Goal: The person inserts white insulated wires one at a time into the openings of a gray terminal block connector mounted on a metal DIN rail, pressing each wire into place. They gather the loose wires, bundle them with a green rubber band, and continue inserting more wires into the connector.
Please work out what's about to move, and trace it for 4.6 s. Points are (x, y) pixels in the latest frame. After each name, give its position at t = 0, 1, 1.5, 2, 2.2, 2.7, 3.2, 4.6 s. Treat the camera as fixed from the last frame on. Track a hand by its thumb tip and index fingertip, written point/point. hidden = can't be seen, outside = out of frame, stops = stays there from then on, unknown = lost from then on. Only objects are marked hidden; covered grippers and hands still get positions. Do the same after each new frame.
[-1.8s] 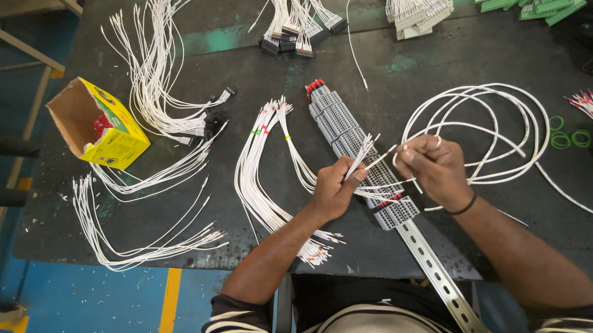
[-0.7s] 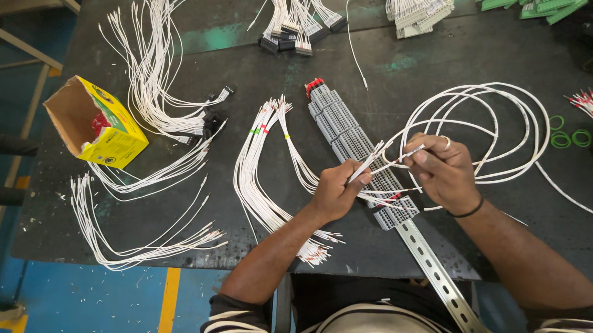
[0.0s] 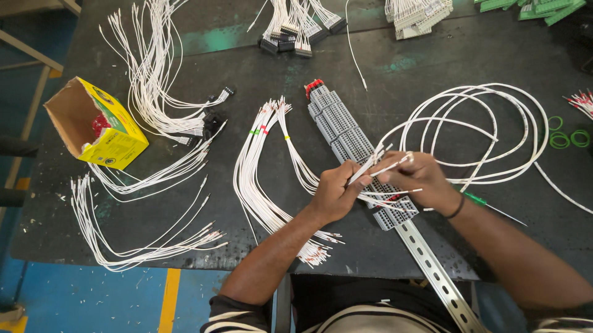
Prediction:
short white sleeve tubing: (408, 123) (410, 121) (397, 114) (397, 112) (398, 111) (389, 120) (386, 121) (369, 126)
right hand: (384, 177)/(375, 171) (414, 151)/(406, 144) (400, 152)/(400, 144) (405, 154)/(411, 146) (401, 160)/(405, 153) (380, 189)/(371, 178) (402, 162)/(395, 155) (415, 154)/(409, 150)

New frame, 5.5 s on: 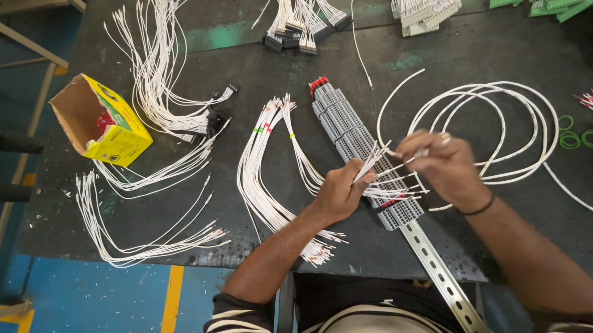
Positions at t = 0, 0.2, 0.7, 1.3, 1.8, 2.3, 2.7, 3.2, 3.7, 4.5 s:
short white sleeve tubing: (379, 121) (390, 112) (383, 109) (382, 147) (384, 148) (383, 137) (365, 123) (369, 123) (375, 122) (373, 129)
left hand: (372, 175)/(367, 172) (371, 175)/(367, 172) (371, 175)/(365, 172) (371, 176)/(365, 170) (371, 176)/(366, 171) (373, 177)/(367, 170) (370, 174)/(365, 172) (365, 171)/(366, 170) (371, 178)/(377, 178) (374, 176)/(380, 176)
right hand: (413, 168)/(402, 154) (428, 145)/(421, 134) (415, 147)/(410, 142) (416, 154)/(413, 146) (423, 153)/(419, 149) (419, 161)/(413, 158) (400, 175)/(398, 168) (397, 192)/(376, 188) (420, 158)/(411, 150) (433, 152)/(426, 146)

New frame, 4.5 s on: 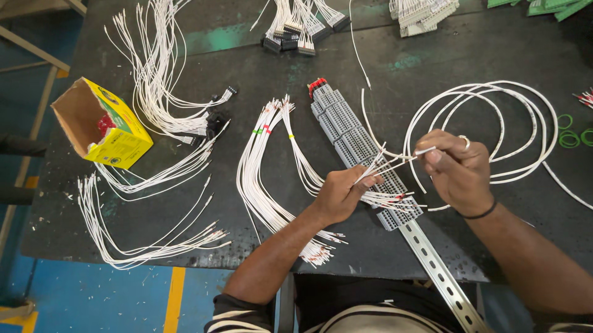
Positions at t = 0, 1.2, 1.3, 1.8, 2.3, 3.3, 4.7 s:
short white sleeve tubing: (372, 132) (380, 117) (380, 116) (385, 120) (384, 146) (370, 139) (375, 132)
left hand: (372, 179)/(379, 179) (373, 182)/(373, 177) (371, 181)/(372, 176) (366, 175)/(366, 175) (365, 176)/(367, 176) (368, 177)/(367, 176) (381, 187)/(384, 175)
right hand: (431, 154)/(424, 149) (384, 184)/(376, 177) (382, 186)/(376, 176) (412, 156)/(407, 143) (423, 149)/(418, 143) (388, 177)/(387, 170) (384, 193)/(378, 180)

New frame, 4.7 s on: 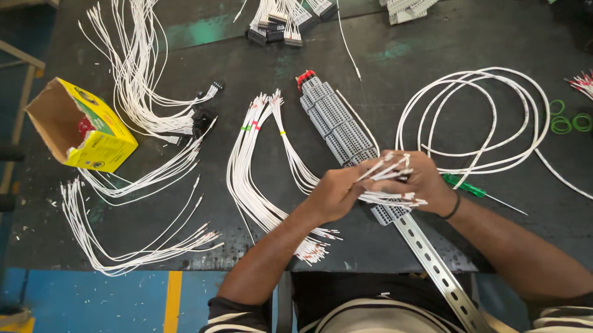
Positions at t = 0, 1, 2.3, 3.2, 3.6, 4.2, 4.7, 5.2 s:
short white sleeve tubing: (362, 124) (364, 116) (368, 139) (370, 129) (379, 125) (370, 136) (371, 139) (368, 134)
left hand: (370, 181)/(374, 169) (358, 170)/(358, 169) (364, 177)/(363, 176) stops
right hand: (374, 187)/(368, 174) (408, 142)/(403, 136) (417, 150)/(413, 144) (405, 155)/(401, 151) (384, 173)/(379, 165) (415, 141)/(413, 136) (415, 142)/(415, 134) (392, 163)/(399, 150)

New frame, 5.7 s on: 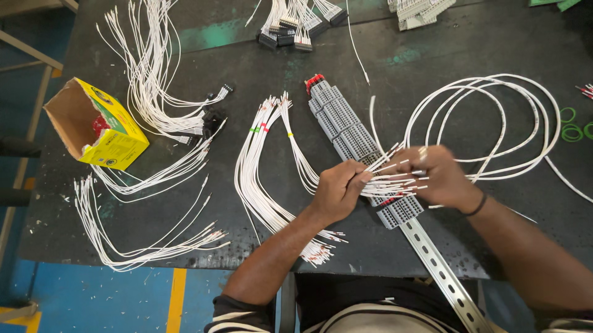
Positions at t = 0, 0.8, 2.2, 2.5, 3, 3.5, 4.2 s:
short white sleeve tubing: (373, 129) (381, 141) (379, 144) (378, 139) (377, 137) (393, 129) (398, 136)
right hand: (393, 178)/(386, 166) (424, 149)/(424, 144) (408, 173)/(406, 157) (390, 179)/(388, 169) (393, 172)/(391, 166) (425, 147)/(421, 137) (412, 154)/(415, 146)

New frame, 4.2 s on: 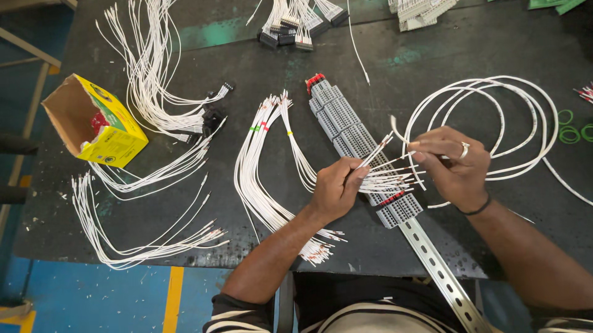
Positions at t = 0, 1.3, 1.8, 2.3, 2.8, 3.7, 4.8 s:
short white sleeve tubing: (398, 135) (424, 112) (390, 151) (384, 152) (383, 146) (393, 147) (405, 151)
right hand: (412, 153)/(415, 145) (427, 156)/(415, 148) (420, 165)/(419, 159) (408, 180)/(408, 171) (410, 175)/(394, 172) (422, 151)/(421, 145) (428, 152)/(426, 148)

